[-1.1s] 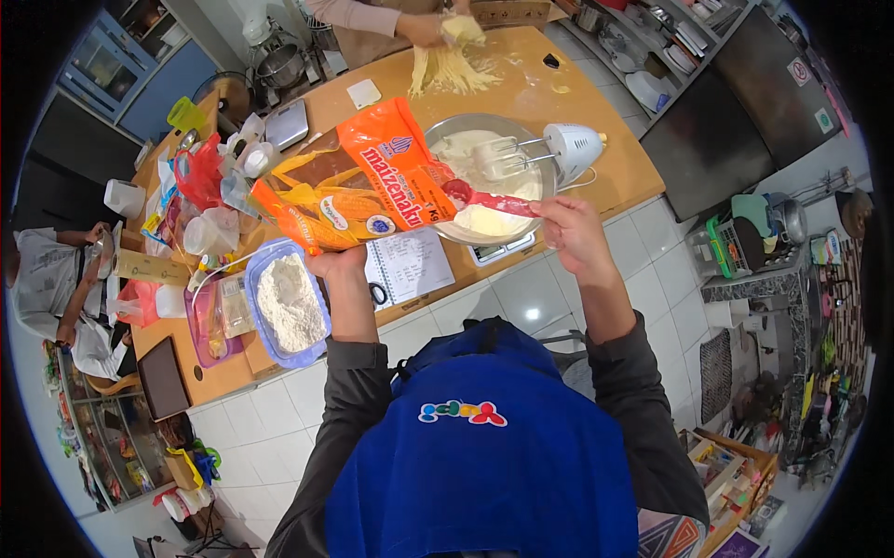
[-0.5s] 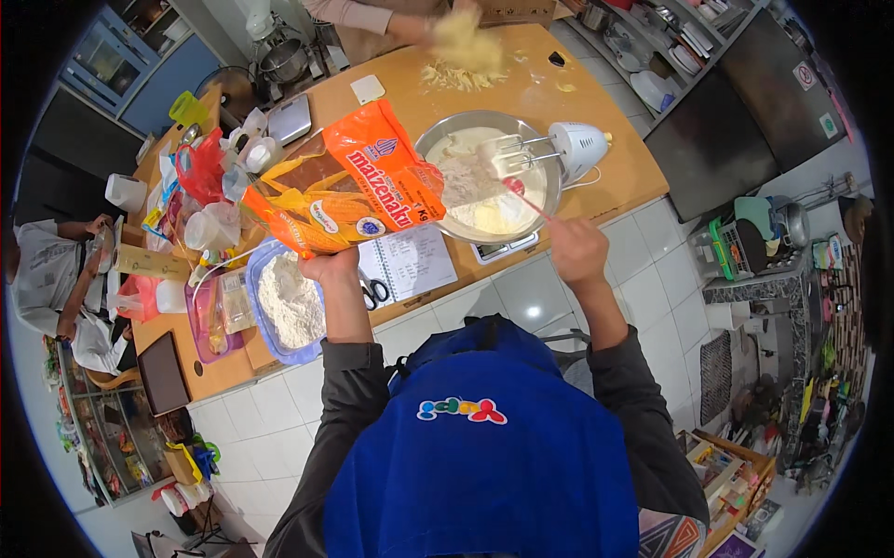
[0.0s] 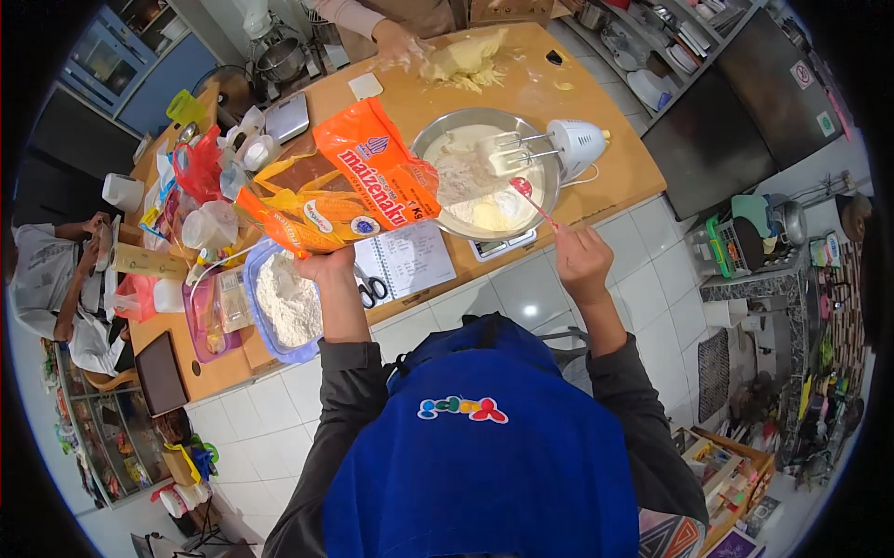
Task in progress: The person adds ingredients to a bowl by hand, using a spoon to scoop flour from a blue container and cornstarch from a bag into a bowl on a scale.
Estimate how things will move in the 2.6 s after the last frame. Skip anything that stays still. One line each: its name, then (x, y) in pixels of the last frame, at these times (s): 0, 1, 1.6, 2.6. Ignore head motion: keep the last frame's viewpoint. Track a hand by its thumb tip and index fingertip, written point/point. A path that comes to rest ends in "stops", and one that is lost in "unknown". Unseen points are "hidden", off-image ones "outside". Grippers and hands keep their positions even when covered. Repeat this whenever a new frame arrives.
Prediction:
orange cornstarch bag: (342, 183) (337, 189) (341, 190) (332, 204)
red plastic measuring spoon: (536, 205) (524, 195) (535, 202) (483, 206)
left hand: (294, 240)/(301, 211) (290, 247)/(297, 215) (291, 248)/(298, 217) (299, 258)/(306, 227)
right hand: (559, 232)/(562, 231) (567, 217)/(563, 220) (555, 234)/(558, 228) (543, 214)/(537, 213)

